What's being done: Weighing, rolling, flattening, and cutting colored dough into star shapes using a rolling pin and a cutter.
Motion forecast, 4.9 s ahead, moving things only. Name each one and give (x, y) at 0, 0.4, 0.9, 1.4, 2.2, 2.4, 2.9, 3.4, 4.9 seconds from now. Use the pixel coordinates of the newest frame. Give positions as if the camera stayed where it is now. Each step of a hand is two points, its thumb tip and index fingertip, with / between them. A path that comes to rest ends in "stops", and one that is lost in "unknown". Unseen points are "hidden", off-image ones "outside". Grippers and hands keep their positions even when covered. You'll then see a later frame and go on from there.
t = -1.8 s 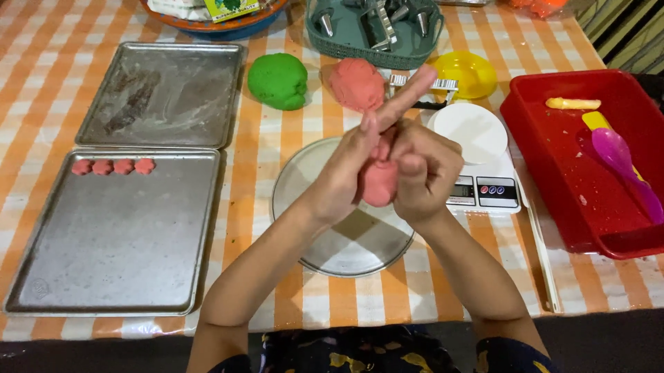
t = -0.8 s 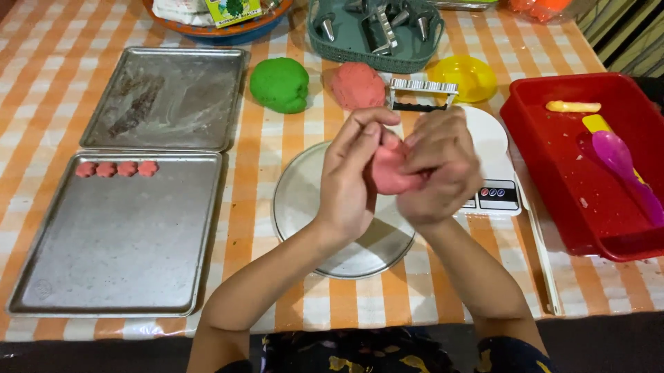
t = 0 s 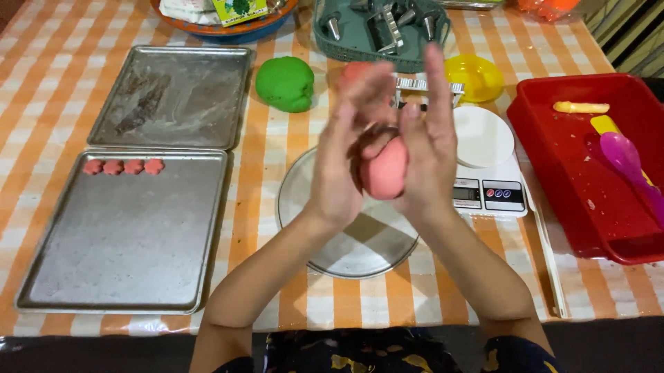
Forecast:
small piece of pink dough: (385, 168) (395, 183) (373, 179) (410, 152) (363, 183) (368, 176) (372, 175) (369, 193) hidden
left hand: (350, 107)/(379, 65) (406, 149)/(425, 157) (341, 129)/(356, 90) (380, 135)/(397, 91) (349, 240)/(317, 194) (347, 241)/(317, 194) (345, 240)/(317, 195) (346, 240)/(316, 193) (348, 247)/(317, 195)
right hand: (405, 109)/(431, 56) (433, 116)/(459, 79) (395, 175)/(375, 132) (406, 110)/(390, 131) (355, 195)/(354, 177) (342, 151)/(335, 131) (351, 155)/(347, 133) (358, 180)/(348, 161) (300, 200)/(299, 163)

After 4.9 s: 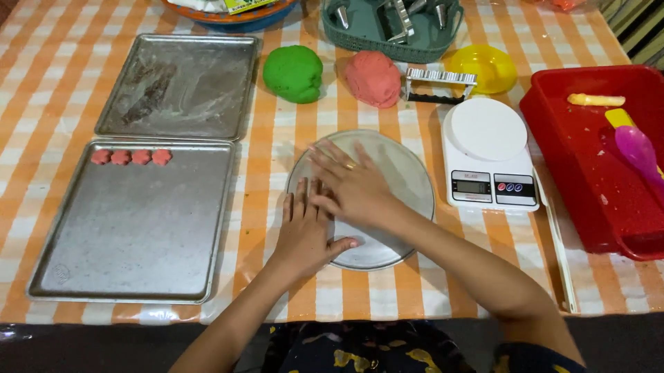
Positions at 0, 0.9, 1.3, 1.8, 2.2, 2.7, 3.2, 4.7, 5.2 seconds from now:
small piece of pink dough: hidden (357, 193) (358, 177) (359, 186) (360, 193) stops
steel rolling pin: hidden hidden hidden hidden hidden hidden hidden (368, 184) (369, 201)
left hand: (361, 243)/(329, 190) (360, 241)/(328, 188) (360, 240)/(329, 189) (360, 240)/(329, 189) (360, 238)/(329, 189) (360, 237)/(329, 186) (360, 237)/(329, 184) (318, 195)/(325, 173) (328, 226)/(322, 198)
right hand: (312, 195)/(310, 157) (331, 170)/(325, 162) (364, 191)/(350, 171) (327, 176)/(328, 145) (319, 156)/(316, 146) (463, 127)/(453, 115) (608, 198)/(586, 177) (394, 201)/(395, 171) (397, 217)/(396, 185)

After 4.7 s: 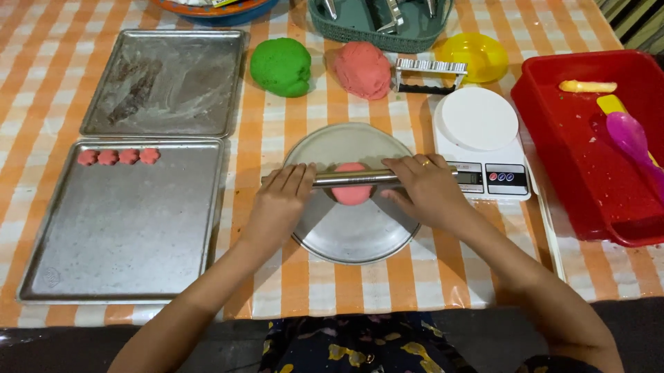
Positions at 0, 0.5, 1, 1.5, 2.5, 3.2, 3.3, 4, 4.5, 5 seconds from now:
steel rolling pin: (358, 177) (359, 194) (356, 175) (354, 167) (355, 193) (351, 160) (351, 161) (354, 188) (358, 213) (354, 192)
left hand: (308, 189)/(314, 167) (318, 220)/(311, 193) (337, 177)/(315, 153) (336, 153)/(324, 131) (341, 221)/(317, 174) (330, 126)/(317, 110) (328, 124)/(315, 109) (341, 218)/(317, 164) (345, 278)/(321, 214) (344, 231)/(315, 177)
right hand: (384, 193)/(384, 163) (387, 209)/(386, 177) (374, 158)/(375, 139) (372, 147)/(371, 133) (377, 195)/(378, 161) (369, 131)/(376, 106) (369, 133)/(374, 109) (374, 192)/(373, 158) (387, 245)/(384, 205) (370, 194)/(371, 161)

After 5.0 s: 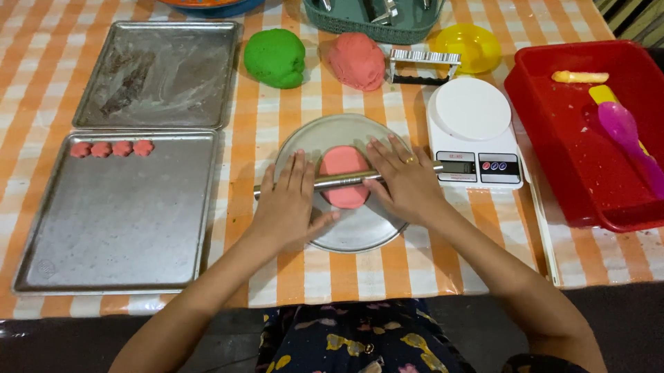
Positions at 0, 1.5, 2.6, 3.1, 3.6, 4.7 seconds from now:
steel rolling pin: (349, 179) (349, 177) (348, 180) (345, 149) (348, 170) (350, 163)
left hand: (340, 219)/(310, 166) (337, 211)/(319, 154) (338, 200)/(313, 160) (324, 122)/(314, 102) (330, 172)/(323, 147) (342, 166)/(331, 129)
right hand: (365, 182)/(366, 149) (361, 188)/(365, 146) (364, 175)/(372, 142) (356, 96)/(368, 71) (355, 176)/(361, 135) (367, 137)/(373, 99)

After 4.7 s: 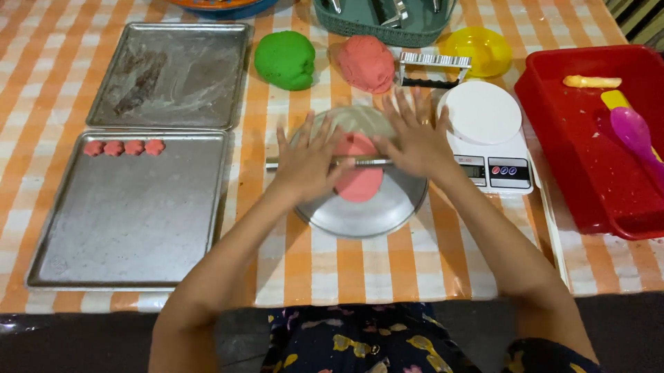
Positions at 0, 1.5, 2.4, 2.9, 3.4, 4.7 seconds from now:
steel rolling pin: (358, 163) (360, 162) (356, 139) (353, 132) (359, 160) (355, 129)
left hand: (350, 166)/(339, 129) (345, 164)/(326, 134) (338, 108)/(326, 83) (326, 87)/(315, 62) (341, 154)/(330, 131) (318, 64)/(308, 54)
right hand: (375, 138)/(382, 100) (379, 155)/(382, 132) (374, 108)/(381, 82) (398, 66)/(395, 60) (381, 144)/(386, 128) (398, 58)/(407, 31)

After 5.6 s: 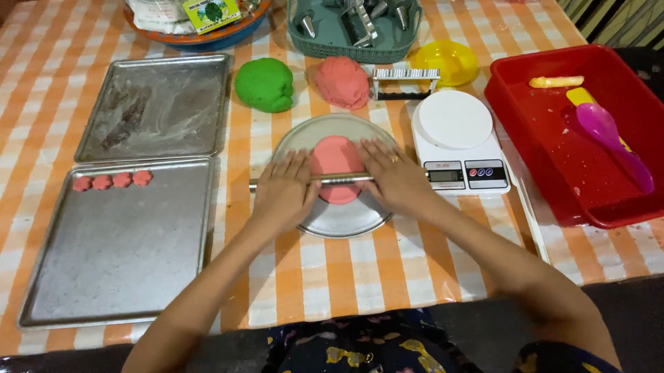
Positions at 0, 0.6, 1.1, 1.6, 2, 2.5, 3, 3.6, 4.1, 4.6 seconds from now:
steel rolling pin: (338, 179) (339, 184) (334, 149) (331, 132) (335, 146) (337, 171) (341, 197) (346, 215) (506, 89) (544, 108)
left hand: (318, 182)/(309, 161) (324, 198)/(308, 164) (308, 112)/(293, 89) (283, 67)/(280, 58) (306, 114)/(296, 87) (318, 165)/(307, 146) (324, 235)/(310, 192) (319, 209)/(321, 192) (306, 180)/(297, 153) (335, 210)/(299, 168)
right hand: (357, 182)/(357, 151) (353, 187)/(358, 152) (354, 99)/(358, 79) (367, 56)/(368, 52) (352, 108)/(350, 83) (352, 166)/(352, 142) (372, 224)/(364, 187) (385, 216)/(375, 206) (523, 164)/(533, 146) (557, 147)/(554, 156)

